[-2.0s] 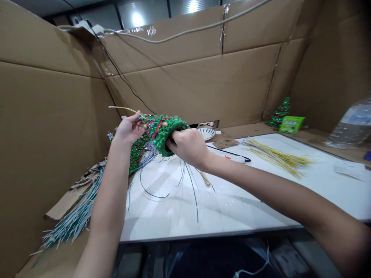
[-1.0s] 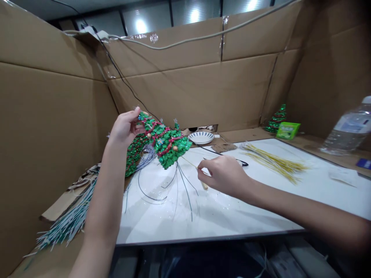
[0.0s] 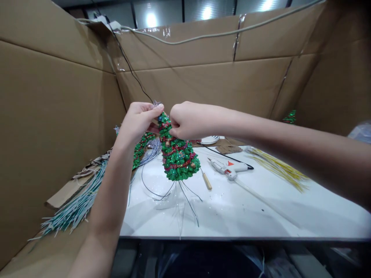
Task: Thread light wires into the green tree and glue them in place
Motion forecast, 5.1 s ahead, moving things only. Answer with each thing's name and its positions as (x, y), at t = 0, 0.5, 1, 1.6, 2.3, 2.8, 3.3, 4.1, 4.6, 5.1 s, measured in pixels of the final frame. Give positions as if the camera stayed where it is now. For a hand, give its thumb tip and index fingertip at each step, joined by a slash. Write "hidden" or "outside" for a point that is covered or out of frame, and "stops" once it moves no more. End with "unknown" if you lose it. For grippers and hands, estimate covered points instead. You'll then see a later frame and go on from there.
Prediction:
small green decorated Christmas tree with wires: (176, 150) (178, 153) (178, 153) (168, 146) (163, 133) (160, 133) (174, 134) (205, 171) (211, 189) (212, 189)
left hand: (164, 107)/(162, 114) (166, 109)/(162, 118) (166, 111)/(165, 118) (154, 109)/(154, 116) unknown
right hand: (177, 133)/(172, 132) (172, 137)/(173, 136) (172, 139)/(171, 136) (190, 124)/(199, 128) (179, 153)/(176, 153) (177, 157)/(172, 158) (193, 151)/(193, 155) (224, 171)/(228, 172) (225, 179)/(226, 183) (227, 179)/(223, 182)

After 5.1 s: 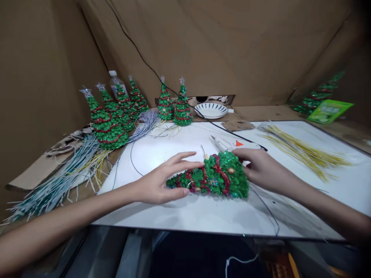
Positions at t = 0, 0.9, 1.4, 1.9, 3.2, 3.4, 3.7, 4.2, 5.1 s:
left hand: (189, 192)/(204, 165) (188, 191)/(201, 168) (188, 190)/(200, 169) (183, 182)/(187, 181) (182, 183)/(186, 184) (183, 184)/(187, 186) (184, 183)/(187, 183) (186, 181)/(189, 183) (186, 180)/(186, 181)
right hand: (235, 165)/(229, 168) (220, 159)/(230, 167) unknown

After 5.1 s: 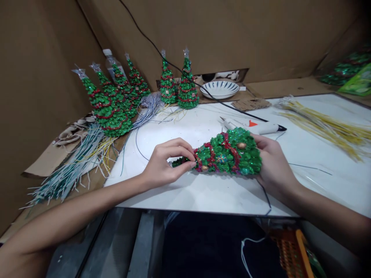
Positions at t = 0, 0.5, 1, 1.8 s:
left hand: (195, 163)/(196, 164) (198, 161)/(198, 163) (193, 167)/(197, 159) (198, 174)/(200, 145)
right hand: (234, 145)/(237, 147) (240, 142)/(234, 143) (237, 141)/(233, 140) (232, 141)/(232, 139)

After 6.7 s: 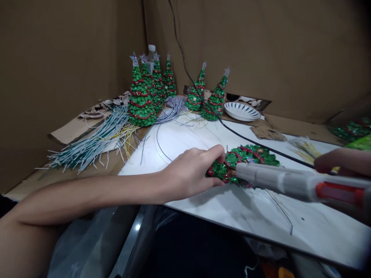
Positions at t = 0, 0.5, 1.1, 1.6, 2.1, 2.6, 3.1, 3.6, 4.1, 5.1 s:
small green decorated Christmas tree with wires: (241, 161) (245, 172) (245, 166) (244, 165) (240, 164) (228, 158) (222, 157) (223, 158) (220, 158) (234, 161)
white hot glue gun with red trigger: hidden hidden (357, 117) (267, 153) (258, 147) (250, 141) (253, 140) stops
left hand: (225, 184)/(221, 167) (224, 185)/(223, 167) (223, 179)/(220, 163) (220, 177)/(218, 163) (218, 175)/(215, 161) (207, 165)/(205, 153) (196, 161)/(196, 149) (199, 163)/(200, 151) (197, 162)/(201, 151) (204, 168)/(209, 158)

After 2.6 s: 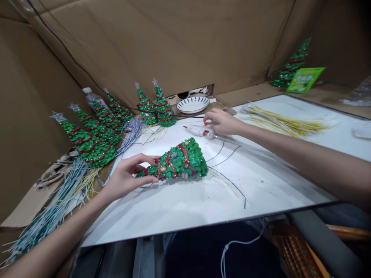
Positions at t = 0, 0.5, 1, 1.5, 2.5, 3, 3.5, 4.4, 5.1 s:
small green decorated Christmas tree with wires: (177, 162) (174, 162) (175, 163) (174, 163) (177, 164) (177, 165) (179, 164) (183, 163) (184, 164)
left hand: (158, 179)/(153, 168) (154, 178)/(150, 166) (154, 179)/(151, 168) (153, 179)/(152, 168) (157, 184)/(155, 173) (157, 186)/(156, 174) (157, 185)/(154, 170) (153, 185)/(158, 181) (155, 187)/(158, 181)
right hand: (214, 128)/(205, 125) (196, 166)/(193, 166) (198, 167)/(197, 168) (208, 165)/(205, 164) (194, 172)/(203, 176) (197, 175)/(196, 174) (201, 175)/(195, 171) (204, 183)/(207, 180) (209, 182)/(206, 180)

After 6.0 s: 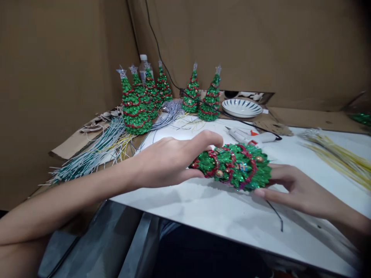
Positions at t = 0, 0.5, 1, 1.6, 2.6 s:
small green decorated Christmas tree with wires: (233, 165) (225, 162) (213, 152) (218, 148) (209, 147)
white hot glue gun with red trigger: (253, 137) (253, 137) (253, 137) (254, 138) (359, 128)
left hand: (202, 171)/(218, 145) (206, 150)/(248, 140) (224, 122)/(249, 108) (231, 113)/(228, 108) (220, 108)/(215, 114)
right hand: (255, 196)/(252, 192) (234, 178)/(225, 140) (207, 160)/(214, 142) (269, 144)/(257, 136) (303, 133)/(323, 129)

